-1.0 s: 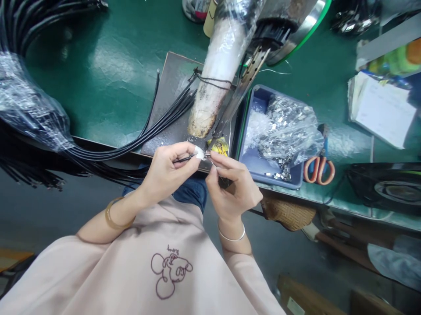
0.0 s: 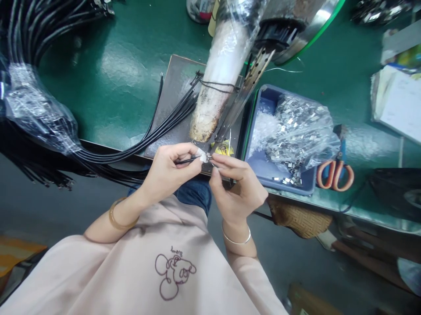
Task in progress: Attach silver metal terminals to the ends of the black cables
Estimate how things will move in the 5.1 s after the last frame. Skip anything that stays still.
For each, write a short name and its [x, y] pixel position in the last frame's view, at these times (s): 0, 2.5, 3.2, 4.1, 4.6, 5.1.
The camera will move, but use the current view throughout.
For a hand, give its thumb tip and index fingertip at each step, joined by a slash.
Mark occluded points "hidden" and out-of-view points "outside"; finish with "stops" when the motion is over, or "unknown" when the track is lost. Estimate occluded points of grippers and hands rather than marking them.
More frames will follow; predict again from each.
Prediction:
black cable: hidden [181, 172] [186, 175] [187, 175] [202, 178] [182, 171]
thin solder wire: [214, 165] [273, 103] hidden hidden [212, 169] [226, 152]
silver metal terminal: hidden [275, 182] [222, 166] [213, 169] [211, 169] [210, 170]
left hand: [202, 161]/[200, 167] [200, 175]/[199, 174] [205, 171]/[206, 174] [207, 172]/[205, 180] [204, 171]/[202, 184] [211, 175]/[206, 177]
right hand: [211, 168]/[213, 175] [284, 169]/[293, 180] [225, 175]/[225, 178] [213, 173]/[211, 173] [218, 173]/[212, 175] [233, 173]/[226, 173]

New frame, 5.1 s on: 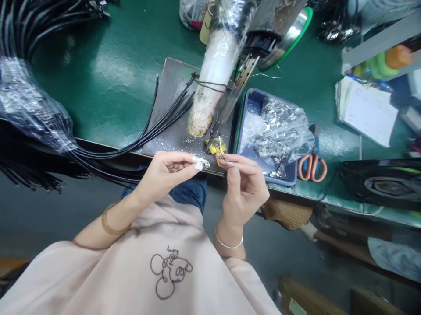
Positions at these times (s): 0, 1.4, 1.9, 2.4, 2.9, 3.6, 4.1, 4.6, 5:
black cable: [180, 165] [183, 171] [183, 171] [183, 173] [182, 168] [184, 162] [184, 156] stops
thin solder wire: [220, 147] [208, 165] [206, 168] [206, 168] [210, 173] [210, 161] [213, 158] [212, 157] [210, 156]
silver metal terminal: [207, 164] [207, 171] [206, 169] [206, 170] [207, 167] [206, 160] [206, 154] [206, 151] [207, 151]
left hand: [208, 168]/[203, 171] [200, 175]/[201, 177] [202, 175]/[197, 179] [203, 176]/[199, 180] [201, 173]/[205, 175] [201, 165]/[202, 170] [204, 160]/[204, 163] [204, 156]/[201, 158] [202, 156]/[200, 158]
right hand: [228, 166]/[221, 166] [210, 168]/[211, 168] [208, 170]/[208, 171] [209, 168]/[208, 169] [212, 177]/[213, 178] [211, 167]/[213, 172] [211, 163]/[213, 171] [210, 161]/[212, 167] [210, 159]/[212, 165]

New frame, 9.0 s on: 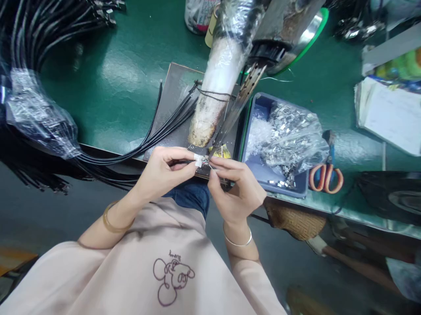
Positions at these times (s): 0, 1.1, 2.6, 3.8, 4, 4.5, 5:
black cable: [180, 162] [182, 162] [182, 165] [182, 209] [181, 204] [179, 179] [182, 179]
thin solder wire: [210, 166] [211, 165] [209, 170] [268, 97] [267, 96] [271, 96] [262, 99]
silver metal terminal: [205, 161] [206, 161] [205, 161] [210, 229] [210, 221] [206, 185] [209, 183]
left hand: [201, 166]/[202, 174] [199, 164]/[203, 172] [198, 165]/[203, 171] [203, 229]/[200, 233] [204, 225]/[196, 226] [204, 189]/[200, 189] [207, 186]/[204, 188]
right hand: [210, 169]/[212, 176] [211, 167]/[212, 174] [208, 171]/[207, 179] [260, 161]/[262, 170] [264, 162]/[262, 166] [266, 164]/[265, 167] [262, 159]/[260, 162]

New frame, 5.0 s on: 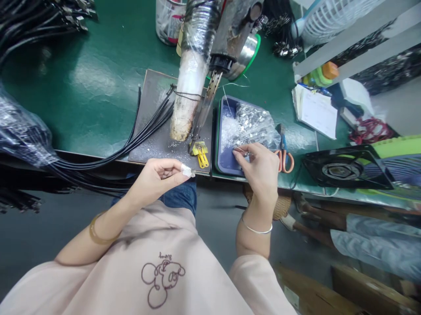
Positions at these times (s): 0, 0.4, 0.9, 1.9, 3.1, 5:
black cable: [168, 173] [172, 174] [178, 175] [167, 171] [171, 157] hidden
thin solder wire: [228, 101] [224, 119] [206, 140] hidden [194, 158] hidden
silver metal terminal: [193, 174] [193, 164] [195, 164] [191, 165] [191, 154] hidden
left hand: [191, 177]/[189, 179] [183, 172]/[181, 177] [181, 169]/[183, 182] [192, 172]/[189, 174] [187, 158]/[188, 162] [143, 141]/[148, 141]
right hand: [235, 151]/[234, 154] [240, 157]/[243, 163] [198, 166]/[192, 175] [211, 168]/[211, 165] [193, 160]/[194, 165] unknown

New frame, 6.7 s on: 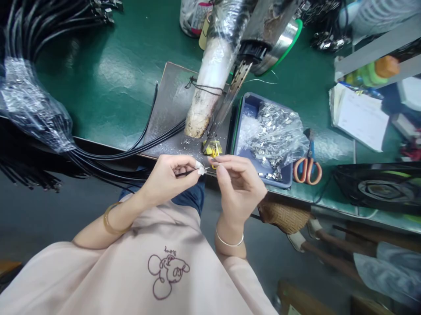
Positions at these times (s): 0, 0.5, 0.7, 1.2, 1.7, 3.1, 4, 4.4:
black cable: [184, 172] [183, 174] [180, 170] [179, 164] [179, 160] [183, 154] [184, 161] [179, 170]
thin solder wire: [216, 147] hidden hidden hidden hidden [206, 156] [208, 158] hidden
silver metal terminal: [213, 161] [206, 169] [205, 168] [207, 161] [204, 158] [203, 151] [206, 157] [202, 162]
left hand: [202, 174]/[200, 180] [203, 170]/[195, 182] [205, 174]/[194, 179] [199, 168]/[196, 170] [200, 162]/[195, 169] [198, 157]/[198, 161] [200, 161]/[199, 168] [197, 167]/[194, 184]
right hand: [214, 166]/[212, 169] [207, 170]/[205, 172] [211, 171]/[208, 170] [215, 173]/[216, 173] [207, 168]/[207, 176] [207, 161]/[204, 169] [208, 161]/[208, 165] [206, 164]/[207, 167]

